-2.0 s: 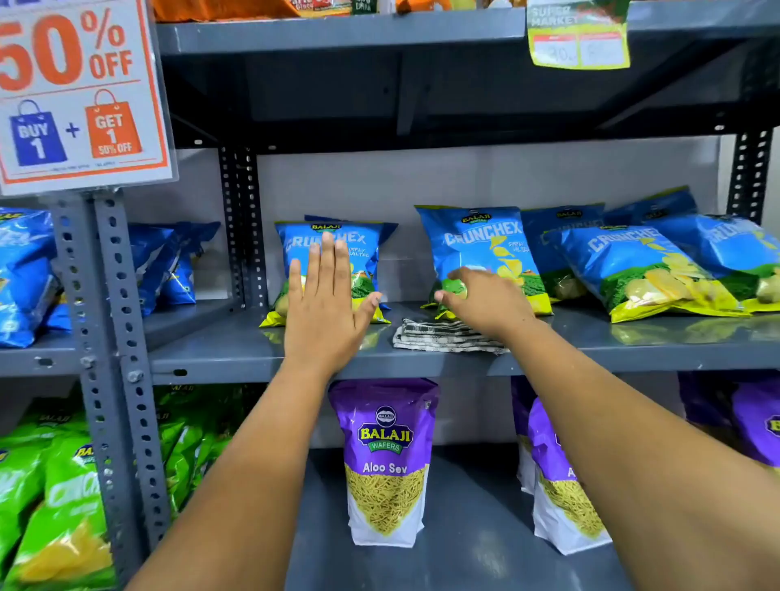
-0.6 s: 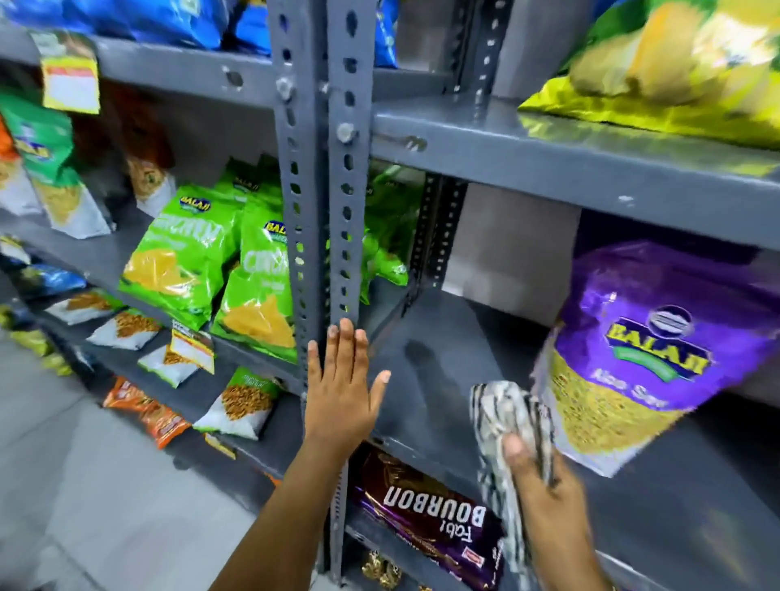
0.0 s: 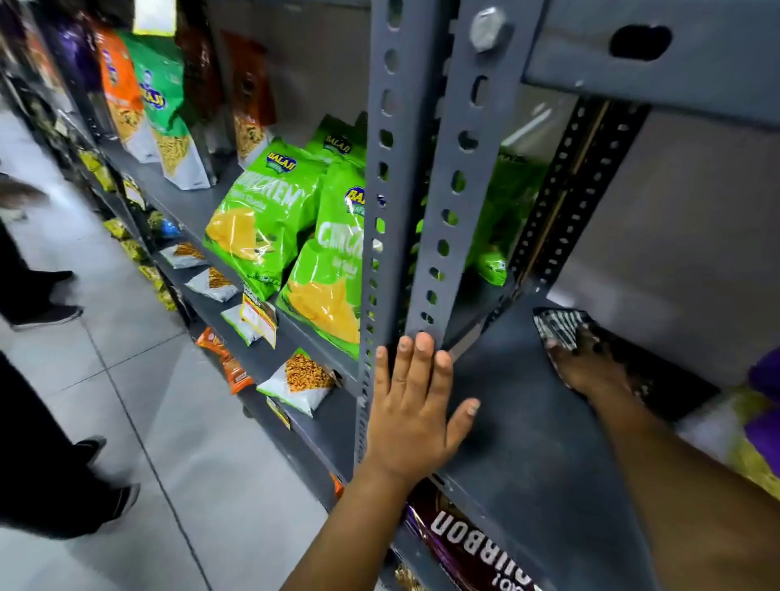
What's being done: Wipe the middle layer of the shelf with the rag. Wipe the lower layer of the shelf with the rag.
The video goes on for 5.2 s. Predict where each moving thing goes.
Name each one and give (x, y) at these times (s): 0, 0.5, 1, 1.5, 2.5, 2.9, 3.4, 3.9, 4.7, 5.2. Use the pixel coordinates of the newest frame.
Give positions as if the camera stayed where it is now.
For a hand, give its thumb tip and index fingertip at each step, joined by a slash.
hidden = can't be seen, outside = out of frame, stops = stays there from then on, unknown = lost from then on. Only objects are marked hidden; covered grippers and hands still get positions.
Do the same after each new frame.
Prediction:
black and white checkered rag: (573, 341) (563, 339) (546, 380) (556, 376) (547, 527) (530, 513) outside outside outside outside
left hand: (472, 391)/(437, 341) (455, 340)/(388, 277) (465, 327)/(384, 265) (462, 327)/(384, 266) (460, 326)/(392, 268) (517, 449)/(490, 363) (591, 521)/(553, 450) (657, 552)/(605, 480) (676, 568)/(610, 484) (647, 546)/(612, 483)
right hand: (552, 339)/(585, 327) (562, 352)/(573, 346) (561, 392)/(562, 370) (534, 372)/(533, 342) (549, 545)/(514, 499) (463, 514)/(471, 449) outside/(650, 584) outside outside outside

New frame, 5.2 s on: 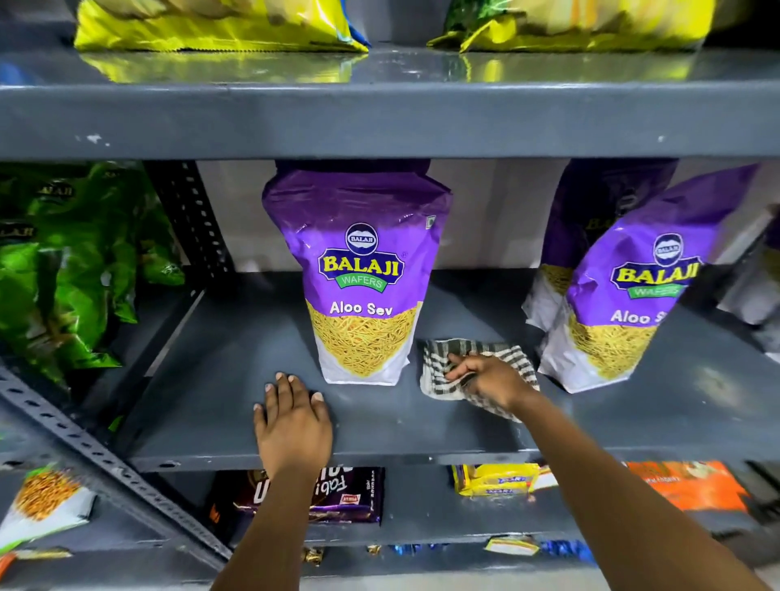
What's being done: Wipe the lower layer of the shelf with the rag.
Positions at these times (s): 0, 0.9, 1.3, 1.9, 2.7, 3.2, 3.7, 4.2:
black and white checkered rag: (478, 375) (537, 447) (424, 421) (591, 437) (670, 431) (739, 415) (647, 304) (732, 394)
left hand: (311, 392)/(289, 372) (315, 393)/(287, 374) (315, 393)/(288, 373) (316, 394)/(288, 375) (502, 377)/(466, 359) (549, 381)/(501, 372) (541, 392)/(503, 395) (539, 382)/(500, 368)
right hand: (473, 398)/(445, 386) (540, 458)/(510, 459) (402, 443)/(377, 399) (564, 422)/(532, 387) (655, 419)/(621, 387) (747, 405)/(690, 381) (618, 316)/(606, 297) (751, 410)/(722, 408)

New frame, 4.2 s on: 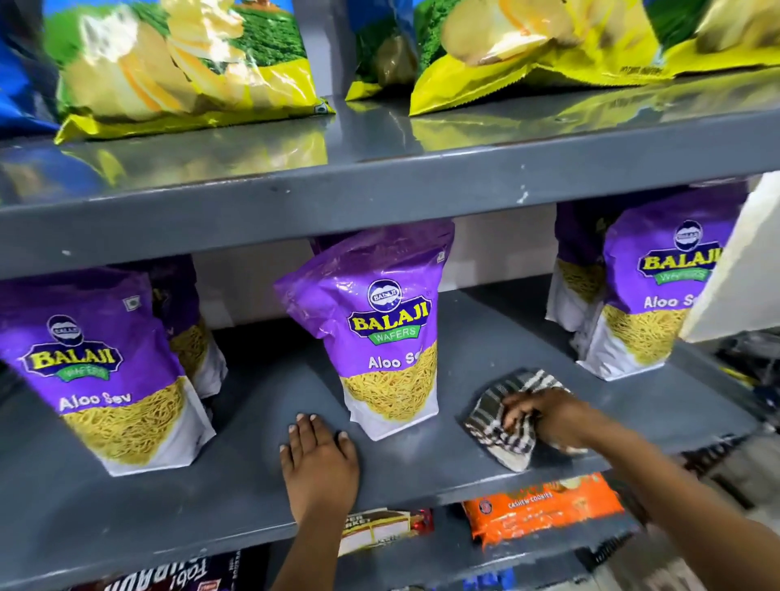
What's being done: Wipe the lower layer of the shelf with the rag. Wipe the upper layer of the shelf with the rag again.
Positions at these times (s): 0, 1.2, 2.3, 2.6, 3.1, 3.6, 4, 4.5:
black and white checkered rag: (522, 418) (479, 462) (647, 437) (609, 446) (295, 494) (149, 544) outside hidden
left hand: (339, 436)/(312, 424) (337, 436)/(310, 418) (301, 480)/(277, 452) (210, 538)/(187, 520) (45, 564)/(24, 551) (47, 558)/(11, 530) (41, 548)/(50, 530) outside
right hand: (546, 430)/(504, 437) (444, 467)/(451, 444) (627, 430)/(618, 400) (569, 457)/(559, 431) (241, 554)/(252, 474) (143, 570)/(103, 529) outside/(180, 580) unknown

